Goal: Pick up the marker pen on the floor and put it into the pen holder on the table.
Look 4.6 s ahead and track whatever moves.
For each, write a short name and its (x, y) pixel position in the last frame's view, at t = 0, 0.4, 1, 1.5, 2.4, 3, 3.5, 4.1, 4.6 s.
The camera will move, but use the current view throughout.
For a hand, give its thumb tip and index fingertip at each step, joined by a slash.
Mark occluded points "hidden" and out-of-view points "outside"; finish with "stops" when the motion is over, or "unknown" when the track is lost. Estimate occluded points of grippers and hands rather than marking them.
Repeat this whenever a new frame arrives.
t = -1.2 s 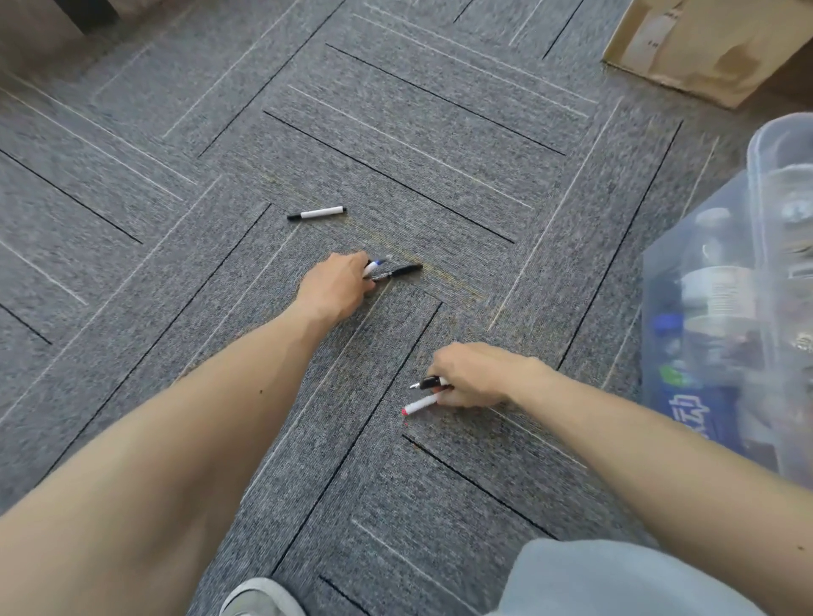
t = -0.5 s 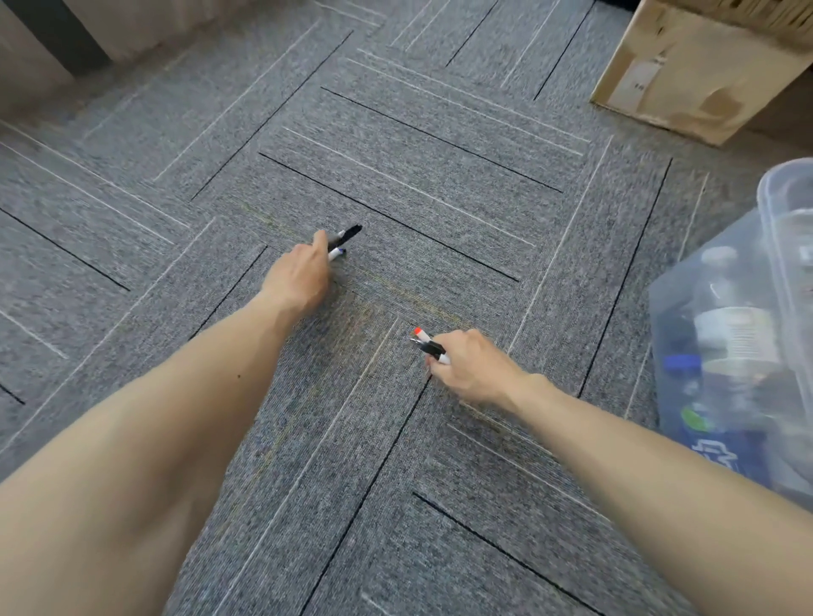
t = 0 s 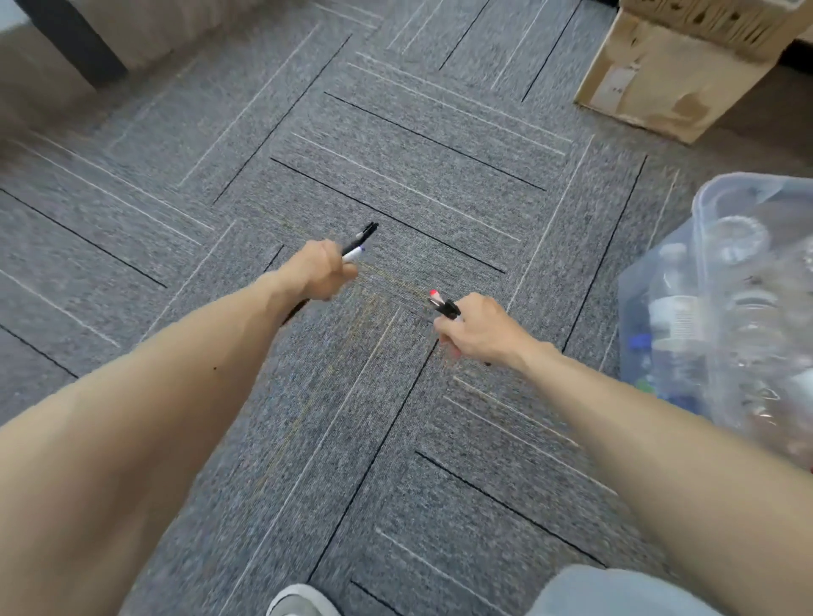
bunch of black and blue-tipped pens: (352, 248) outside hidden hidden hidden hidden hidden hidden hidden
bunch of black and red-tipped pens: (447, 310) outside hidden hidden hidden hidden hidden hidden hidden
white marker with black cap: (301, 305) (430, 21) hidden hidden hidden hidden hidden hidden hidden
left hand: (350, 266)/(336, 280) outside unknown
right hand: (439, 326)/(447, 347) outside unknown

